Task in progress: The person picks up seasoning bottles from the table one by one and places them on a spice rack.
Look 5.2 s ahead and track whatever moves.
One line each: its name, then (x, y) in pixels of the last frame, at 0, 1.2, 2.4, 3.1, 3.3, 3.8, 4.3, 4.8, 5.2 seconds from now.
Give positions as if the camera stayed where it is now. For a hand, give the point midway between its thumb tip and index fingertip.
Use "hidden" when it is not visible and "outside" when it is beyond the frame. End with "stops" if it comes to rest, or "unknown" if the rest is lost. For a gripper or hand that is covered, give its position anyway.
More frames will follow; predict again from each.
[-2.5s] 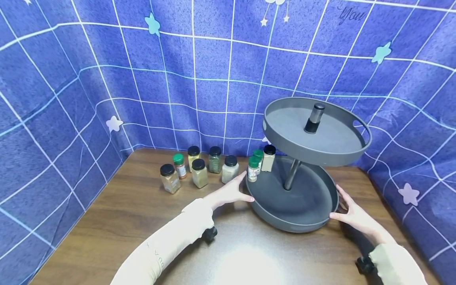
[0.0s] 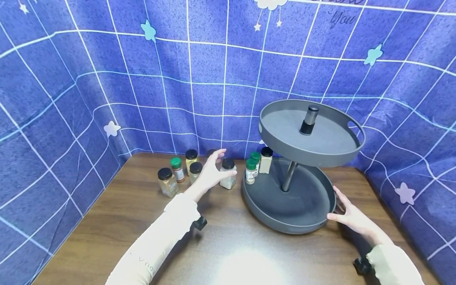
black-capped jar of white seasoning: (228, 175) (228, 175) (228, 174) (228, 172) (230, 172) (232, 169) (238, 168) (250, 168) (254, 171)
left hand: (226, 161) (227, 166) (226, 167) (228, 164) (228, 164) (232, 161) (238, 160) (250, 161) (253, 165)

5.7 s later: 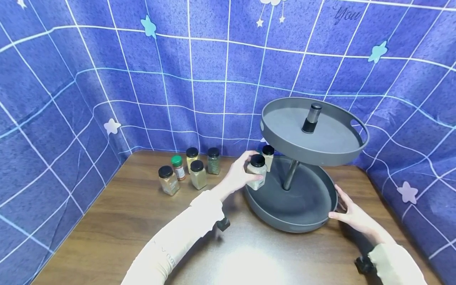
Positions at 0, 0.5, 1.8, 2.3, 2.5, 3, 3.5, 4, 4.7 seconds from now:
left hand: (256, 166) (257, 169) (256, 175) (254, 174) (252, 172) (245, 166) (227, 164) (212, 163) (198, 166)

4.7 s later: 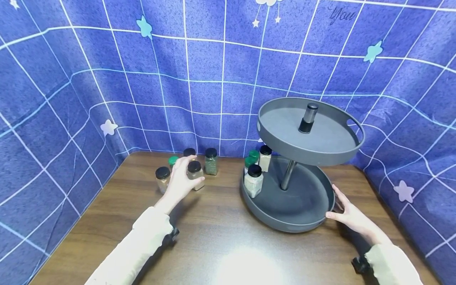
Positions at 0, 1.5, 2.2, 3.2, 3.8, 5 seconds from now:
black-capped jar of beige seasoning: (196, 175) (196, 176) (197, 176) (199, 176) (203, 172) (213, 165)
left hand: (195, 167) (192, 169) (192, 169) (195, 168) (199, 163) (210, 156)

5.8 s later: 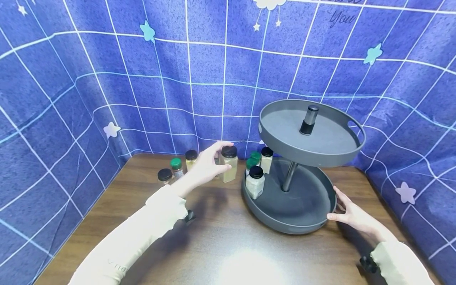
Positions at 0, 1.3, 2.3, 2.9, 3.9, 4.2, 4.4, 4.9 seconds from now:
black-capped jar of beige seasoning: (229, 164) (257, 170) (265, 185) (264, 191) (262, 197) stops
left hand: (227, 155) (256, 162) (264, 179) (264, 185) (261, 194) stops

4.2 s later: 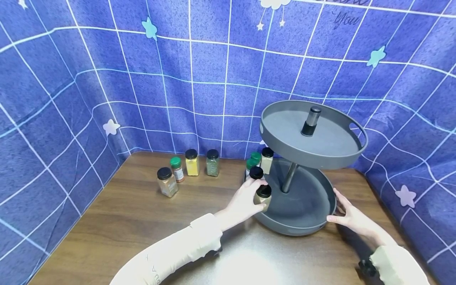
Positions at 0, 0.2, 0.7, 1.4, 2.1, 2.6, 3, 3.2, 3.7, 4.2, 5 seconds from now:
left hand: (261, 195) (261, 195) (261, 195) (248, 191) (242, 196) (245, 199) (246, 201) (247, 201) (246, 200) (246, 197) (245, 191)

